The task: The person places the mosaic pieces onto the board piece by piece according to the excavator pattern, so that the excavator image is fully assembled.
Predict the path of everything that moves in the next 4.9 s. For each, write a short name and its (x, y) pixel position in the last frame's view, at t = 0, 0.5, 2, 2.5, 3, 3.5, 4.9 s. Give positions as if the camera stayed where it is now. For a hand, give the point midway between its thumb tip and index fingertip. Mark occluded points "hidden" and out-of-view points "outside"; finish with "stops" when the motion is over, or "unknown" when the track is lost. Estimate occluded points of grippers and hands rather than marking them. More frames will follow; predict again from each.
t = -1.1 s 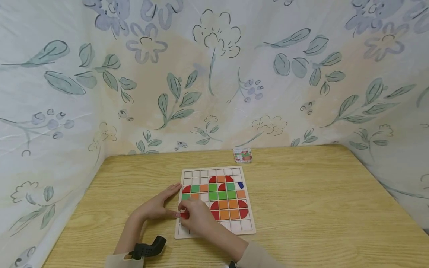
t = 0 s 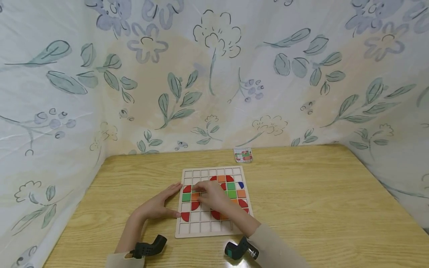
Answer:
orange square mosaic tile: (195, 197) (195, 197) (196, 194) (186, 206) stops
right hand: (195, 194) (193, 197) (194, 196) (186, 207) (185, 210) (190, 206) (191, 208)

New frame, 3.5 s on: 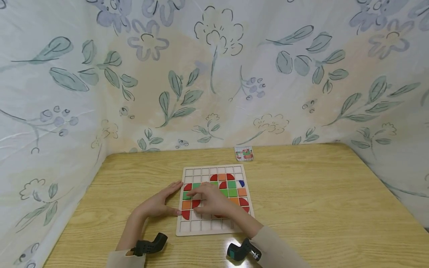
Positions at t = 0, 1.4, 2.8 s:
red quarter-circle mosaic tile: (196, 203) (195, 204) (195, 213)
right hand: (191, 205) (192, 207) (194, 213)

